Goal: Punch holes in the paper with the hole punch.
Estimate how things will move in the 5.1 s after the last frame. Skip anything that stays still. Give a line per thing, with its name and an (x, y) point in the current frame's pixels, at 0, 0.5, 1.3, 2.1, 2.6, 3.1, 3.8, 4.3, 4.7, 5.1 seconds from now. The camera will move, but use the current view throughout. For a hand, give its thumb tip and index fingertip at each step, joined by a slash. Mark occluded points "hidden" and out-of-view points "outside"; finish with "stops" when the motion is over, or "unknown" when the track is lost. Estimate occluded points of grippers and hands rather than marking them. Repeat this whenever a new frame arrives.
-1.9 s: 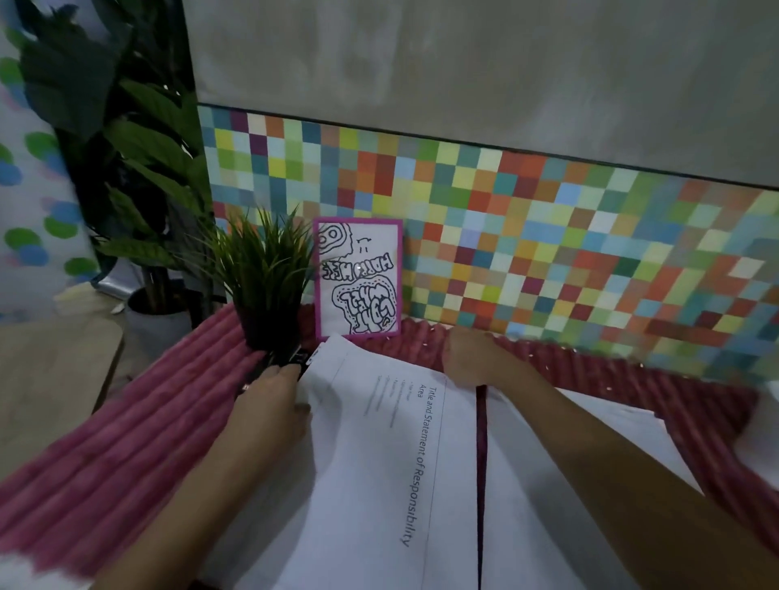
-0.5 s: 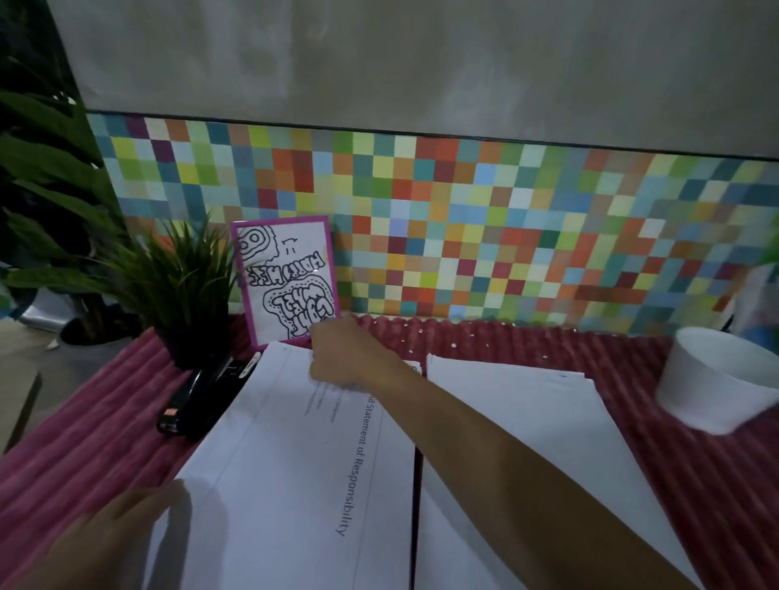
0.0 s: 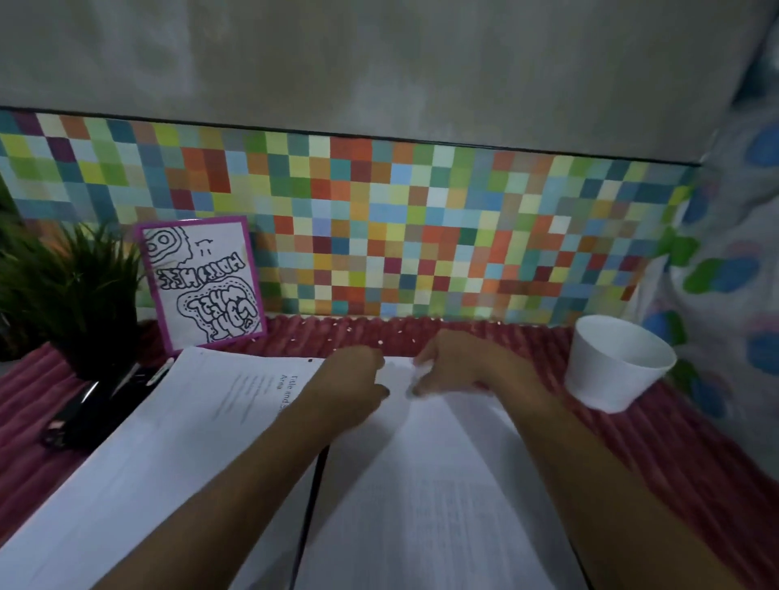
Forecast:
pink-handled hole punch: hidden hidden hidden (514, 396) (489, 407) (547, 397) hidden hidden (458, 301) (399, 291)
paper sheet half covered in text: (438, 480) (442, 465) (427, 456) (448, 451) (437, 453) (449, 451) (447, 450) (444, 454) (414, 448) (364, 438)
left hand: (390, 386)/(382, 358) (404, 391)/(378, 375) (386, 368)/(383, 352) (409, 345)/(403, 335) (399, 338)/(396, 332) (398, 339)/(389, 328) (407, 342)/(400, 332) (409, 350)/(408, 340) (394, 348)/(399, 344) (391, 347)/(394, 340)
right hand: (413, 394)/(422, 369) (421, 402)/(426, 366) (431, 380)/(424, 363) (444, 352)/(409, 320) (419, 353)/(395, 322) (502, 362)/(492, 346) (462, 321)/(440, 293) (435, 336)/(437, 351) (453, 251)/(465, 216) (408, 226)/(408, 210)

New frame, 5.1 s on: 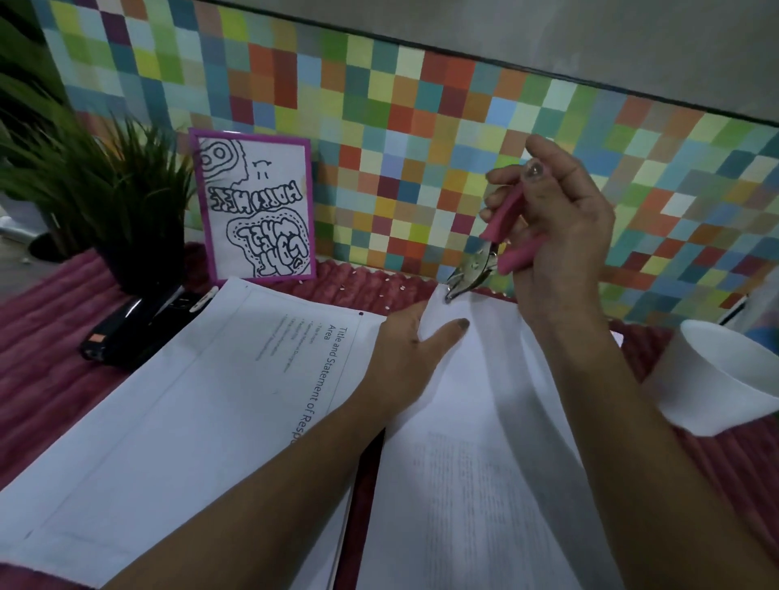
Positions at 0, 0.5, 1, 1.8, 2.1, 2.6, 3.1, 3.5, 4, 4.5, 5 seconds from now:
pink-handled hole punch: (489, 252) (490, 264) (497, 268) (504, 270) (545, 277) (569, 278) (567, 275) (567, 277) (562, 281) (556, 282) (581, 305)
paper sheet half covered in text: (487, 444) (486, 444) (482, 450) (490, 452) (494, 455) (495, 452) (498, 453) (498, 453) (488, 456) (484, 462) (497, 467)
left hand: (460, 317)/(464, 309) (458, 318)/(472, 308) (465, 323)/(469, 322) (454, 312)/(454, 350) (451, 312)/(456, 347) (436, 302)/(434, 340) (441, 302)/(434, 340) (440, 304)/(437, 342) (456, 315)/(461, 344) (529, 314)/(522, 303) (524, 324)/(514, 329)
right hand: (525, 170)/(522, 151) (521, 171)/(511, 189) (548, 162)/(526, 203) (518, 206)/(506, 195) (561, 213)/(542, 206) (593, 214)/(574, 211) (591, 202)/(570, 201) (588, 211)/(571, 209) (585, 211)/(575, 222) (576, 205)/(556, 229) (581, 238)/(562, 246)

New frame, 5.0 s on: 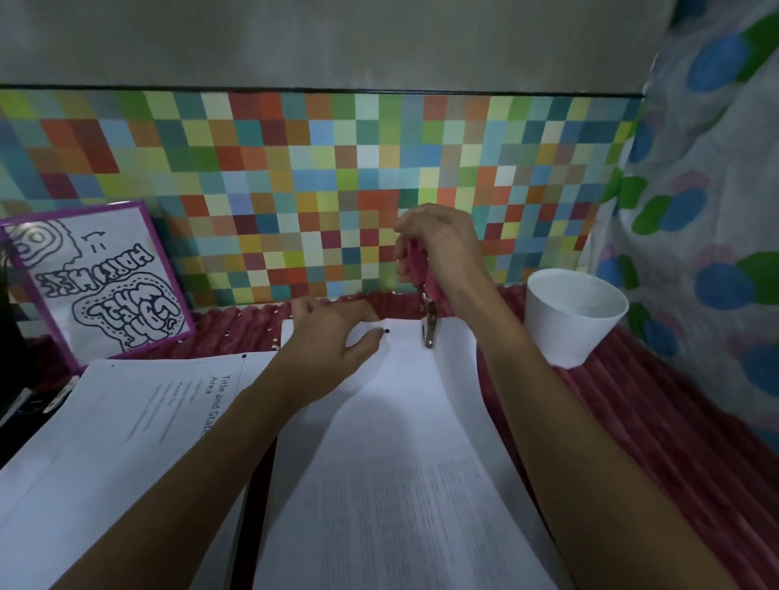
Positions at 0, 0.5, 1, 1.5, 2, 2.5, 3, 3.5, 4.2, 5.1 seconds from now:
pink-handled hole punch: (426, 290) (456, 286) (451, 289) (448, 296) (448, 287) (523, 337) (515, 308) (430, 205) hidden (296, 388)
paper sheet half covered in text: (389, 462) (395, 473) (391, 482) (391, 482) (388, 479) (384, 477) (401, 453) (306, 414) (85, 525) (112, 515)
left hand: (381, 322)/(380, 328) (387, 337)/(382, 350) (431, 326)/(426, 323) (432, 330)/(426, 335) (430, 321)/(422, 326) (401, 331)/(396, 336) (325, 371)/(260, 343) (189, 405)/(211, 384) (17, 475)/(12, 434) (30, 517)/(1, 524)
right hand: (406, 231)/(394, 242) (458, 227)/(439, 232) (452, 231)/(432, 236) (452, 230)/(437, 252) (449, 242)/(430, 233) (425, 301)/(407, 292) (437, 268)/(448, 280) (360, 192)/(358, 196) (248, 346)/(241, 350) (245, 364)/(249, 373)

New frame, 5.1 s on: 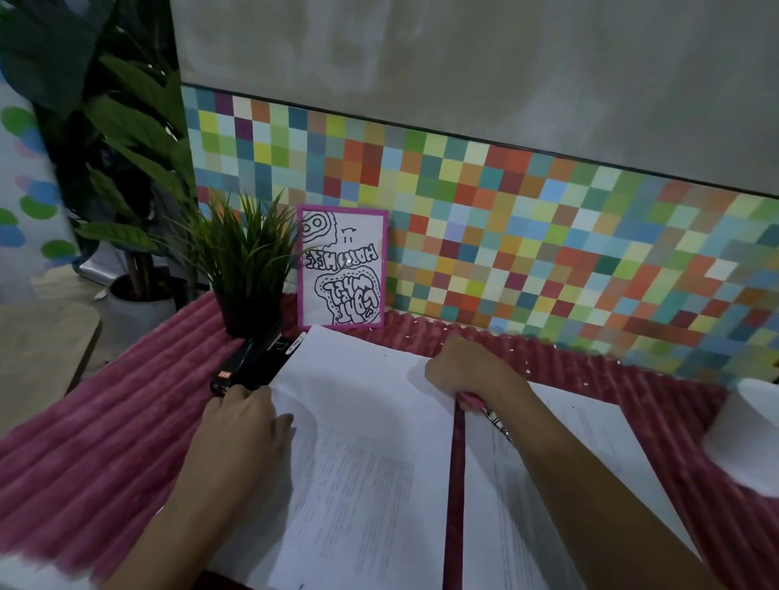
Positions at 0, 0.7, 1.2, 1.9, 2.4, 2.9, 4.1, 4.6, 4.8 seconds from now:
pink-handled hole punch: (482, 408) (534, 397) (567, 391) (599, 331) (565, 309) (561, 318) (589, 331) (611, 333) (610, 339)
paper sheet half covered in text: (353, 456) (330, 429) stops
paper sheet fully covered in text: (548, 499) (548, 499) (550, 496) (561, 481) (551, 473) (554, 476) (560, 487) stops
left hand: (284, 431)/(270, 428) (493, 370)/(485, 367) (505, 365)/(498, 363) (509, 351)/(509, 349) (512, 349)/(512, 360) (520, 353)/(521, 342) (512, 351)/(512, 354) stops
right hand: (437, 369)/(446, 379) (552, 417)/(553, 411) (565, 396)/(551, 371) (619, 277)/(614, 250) (602, 266)/(589, 244) (591, 268)/(573, 253) (601, 282)/(584, 271) (631, 280)/(613, 275) (625, 284)/(609, 285)

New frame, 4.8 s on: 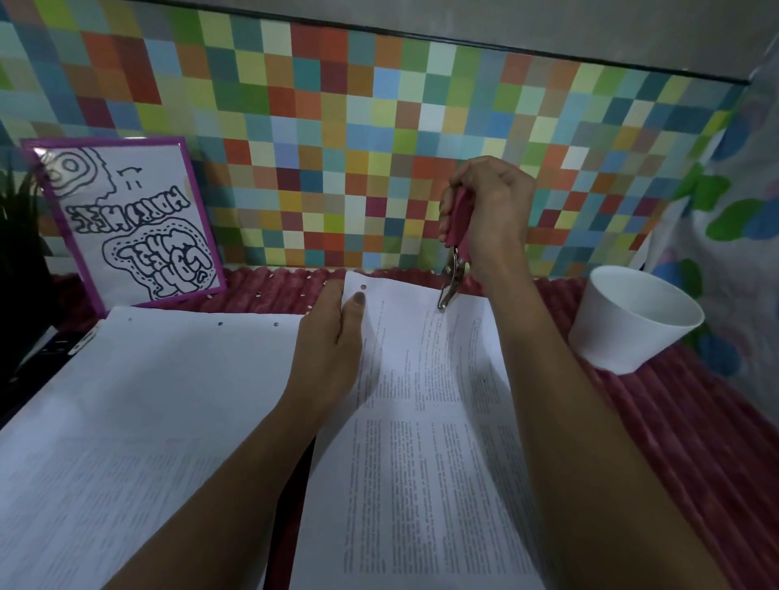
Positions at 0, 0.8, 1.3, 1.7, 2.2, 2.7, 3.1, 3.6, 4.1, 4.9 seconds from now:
pink-handled hole punch: (456, 252) (461, 260) (524, 255) (526, 249) (520, 254) (522, 253) (521, 250) (532, 241) (659, 336) hidden
paper sheet fully covered in text: (416, 428) (423, 429) (435, 429) (436, 430) (435, 430) (436, 429) (440, 428) (449, 425) (466, 409) (154, 436)
left hand: (356, 292)/(363, 291) (428, 291)/(426, 292) (427, 294)/(423, 292) (428, 292)/(426, 289) (429, 294)/(428, 293) (483, 296)/(477, 284) (506, 291)/(502, 293) (516, 292)/(513, 296) (497, 256)/(478, 240) (55, 426)/(76, 394)
right hand: (462, 183)/(446, 188) (449, 202)/(423, 197) (531, 189)/(504, 188) (545, 179)/(512, 176) (531, 185)/(507, 189) (528, 179)/(512, 191) (532, 184)/(511, 180) (542, 181)/(515, 160) (549, 280)/(567, 295) (386, 390)/(328, 314)

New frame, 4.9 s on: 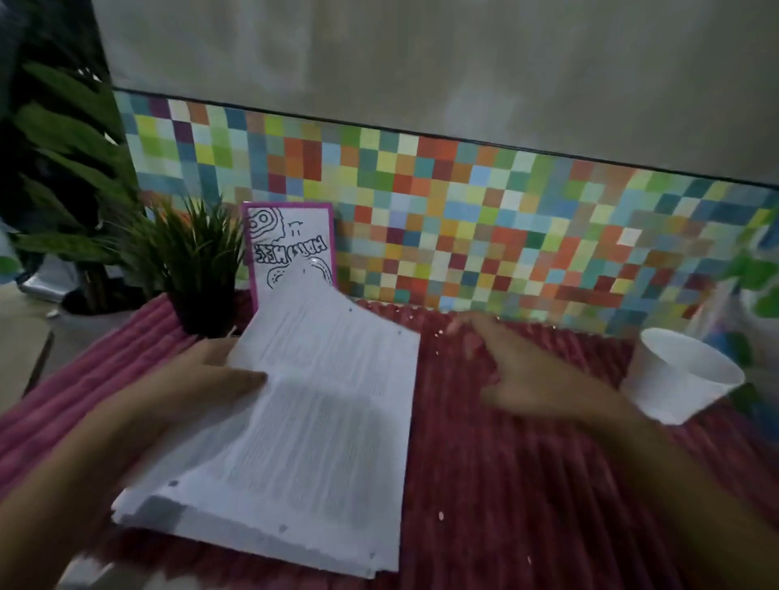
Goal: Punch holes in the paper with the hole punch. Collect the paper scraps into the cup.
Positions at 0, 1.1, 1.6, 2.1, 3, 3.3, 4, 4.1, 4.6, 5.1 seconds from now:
paper sheet fully covered in text: (304, 408) (307, 421) (295, 423) (279, 405) stops
left hand: (270, 383)/(272, 367) (228, 397)/(227, 397) (204, 415)/(205, 437) (379, 478)/(370, 458) (524, 565)/(538, 558) (507, 530)/(517, 512) (433, 512)/(441, 522) (423, 488)/(435, 497) (679, 324)/(683, 327) (681, 341)/(678, 328)
right hand: (478, 394)/(443, 335) (436, 484)/(393, 432) (335, 529)/(360, 557) (596, 588)/(582, 562) outside outside outside outside (743, 338)/(742, 358) (692, 355)/(686, 355)

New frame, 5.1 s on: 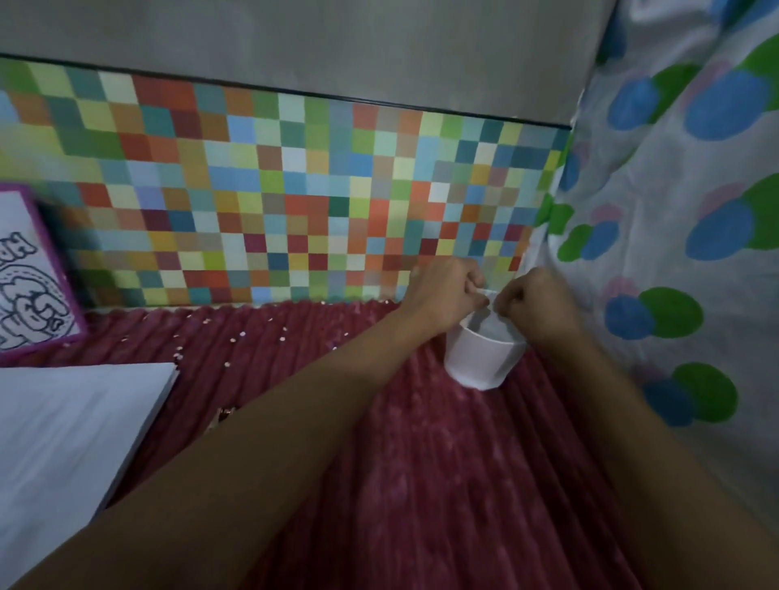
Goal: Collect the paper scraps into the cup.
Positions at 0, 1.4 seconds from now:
left hand: (482, 300)/(480, 288) outside
right hand: (500, 312)/(495, 313) (335, 340)/(337, 342)

